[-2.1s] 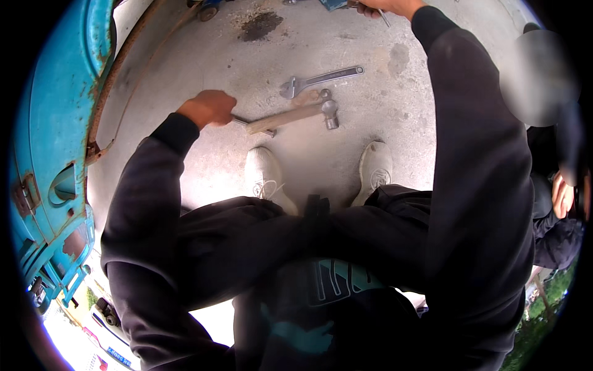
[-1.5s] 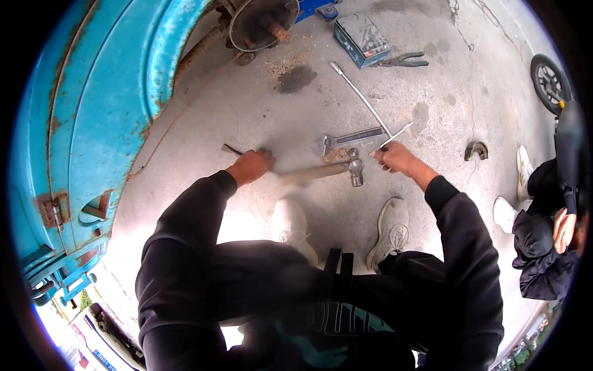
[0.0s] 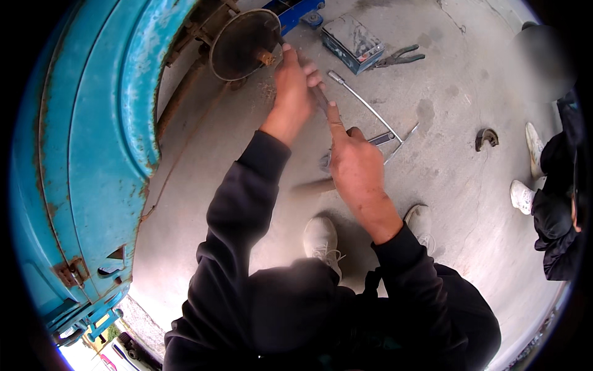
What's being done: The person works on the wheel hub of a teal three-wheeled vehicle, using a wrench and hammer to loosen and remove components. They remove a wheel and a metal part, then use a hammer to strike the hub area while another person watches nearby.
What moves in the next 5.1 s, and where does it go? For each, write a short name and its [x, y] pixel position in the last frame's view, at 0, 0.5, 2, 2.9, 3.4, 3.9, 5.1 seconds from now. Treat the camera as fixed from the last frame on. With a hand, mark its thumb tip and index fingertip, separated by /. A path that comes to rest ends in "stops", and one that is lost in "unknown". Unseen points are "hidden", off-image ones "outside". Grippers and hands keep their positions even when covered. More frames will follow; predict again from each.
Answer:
long flat metal file: [315, 91] [296, 113] [256, 0] [365, 53] [330, 77] [345, 59] [299, 99]
left hand: [287, 46]/[305, 57] [270, 70]/[282, 82] [296, 219]/[297, 225] [335, 122]/[331, 128] [311, 48]/[324, 58] [308, 29]/[330, 40] [260, 43]/[276, 57]
right hand: [339, 144]/[338, 110] [326, 156]/[319, 126] [268, 2]/outside [379, 68]/[383, 80] [359, 100]/[354, 99] [372, 73]/[365, 66] [323, 127]/[318, 142]

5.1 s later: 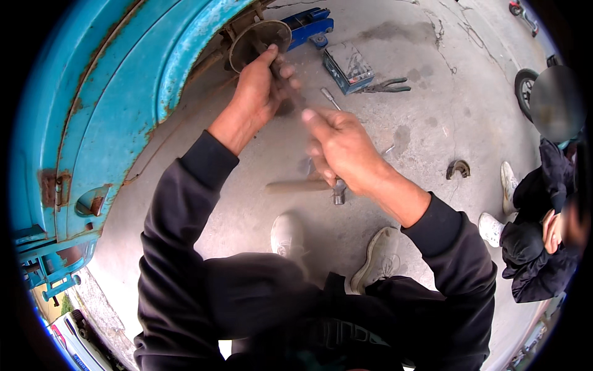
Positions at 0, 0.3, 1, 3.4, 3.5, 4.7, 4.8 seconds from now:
long flat metal file: [293, 95] [275, 115] [304, 97] [314, 96] [310, 92] [321, 67] [306, 68]
left hand: [273, 47]/[283, 60] [260, 82]/[271, 98] [282, 76]/[291, 89] [319, 93]/[321, 104] [318, 86]/[320, 97] [363, 185]/[350, 158] [383, 215]/[373, 192]
right hand: [308, 116]/[301, 130] [291, 153]/[296, 135] [333, 119]/[324, 100] [320, 123]/[314, 128] [321, 117]/[314, 121] [319, 79]/[308, 89] [313, 76]/[305, 85]

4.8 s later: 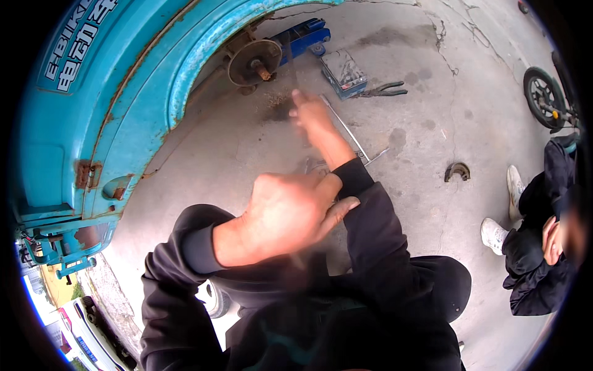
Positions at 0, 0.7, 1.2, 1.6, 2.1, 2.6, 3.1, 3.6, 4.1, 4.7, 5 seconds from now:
long flat metal file: [295, 80] [290, 75] [326, 75] [274, 109] [227, 133] [249, 106] [262, 89] [297, 77] [297, 79] [286, 109] [276, 107]
left hand: [339, 205]/[329, 184] [346, 215]/[334, 204] [343, 236]/[332, 223] [348, 242]/[331, 231] [339, 242]/[325, 228] [347, 249]/[342, 233] [350, 245]/[343, 230] [355, 249]/[348, 236] [348, 252]/[341, 238] [350, 256]/[346, 238] [345, 259]/[340, 240]
right hand: [300, 87]/[295, 95] [297, 84]/[292, 103] [306, 92]/[300, 108] [281, 125]/[276, 137] [252, 138]/[265, 147] [251, 120]/[256, 136] [277, 105]/[274, 114] [301, 85]/[295, 93] [304, 99]/[302, 93] [279, 132]/[286, 120] [276, 130]/[282, 118]

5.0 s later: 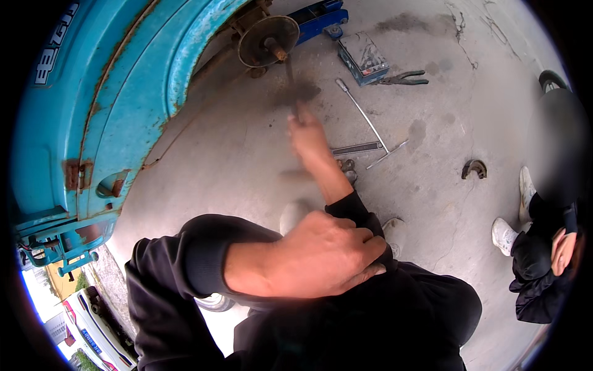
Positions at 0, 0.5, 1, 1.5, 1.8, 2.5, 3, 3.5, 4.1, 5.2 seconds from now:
long flat metal file: [293, 91] [293, 87] [274, 103] hidden hidden hidden hidden hidden hidden [405, 168]
left hand: [375, 270]/[371, 249] [365, 256]/[363, 235] [372, 255]/[368, 234] unknown
right hand: [293, 116]/[299, 102] [296, 118]/[296, 111] [275, 123]/[272, 121] [353, 153]/[357, 147] [360, 160]/[364, 155] [340, 135]/[344, 131] [353, 139]/[355, 138] [346, 137]/[350, 133] [349, 137]/[352, 132] [421, 181]/[427, 177]

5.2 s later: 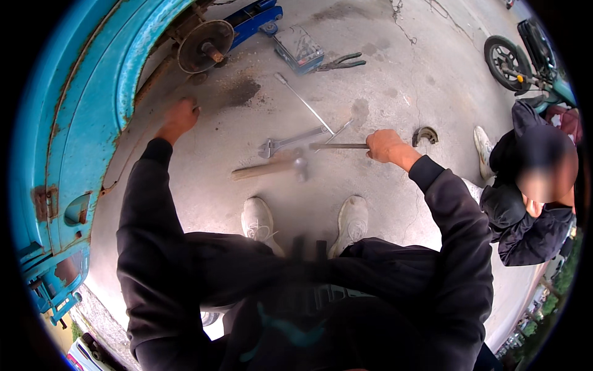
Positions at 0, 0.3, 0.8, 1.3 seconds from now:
long flat metal file: [350, 146] [338, 171] [337, 168] hidden
left hand: [199, 108]/[194, 104] [222, 130]/[218, 128] [290, 66]/[296, 45] outside
right hand: [368, 155]/[373, 150] [346, 185]/[355, 181] [334, 119]/[333, 120] [299, 73]/[302, 77]

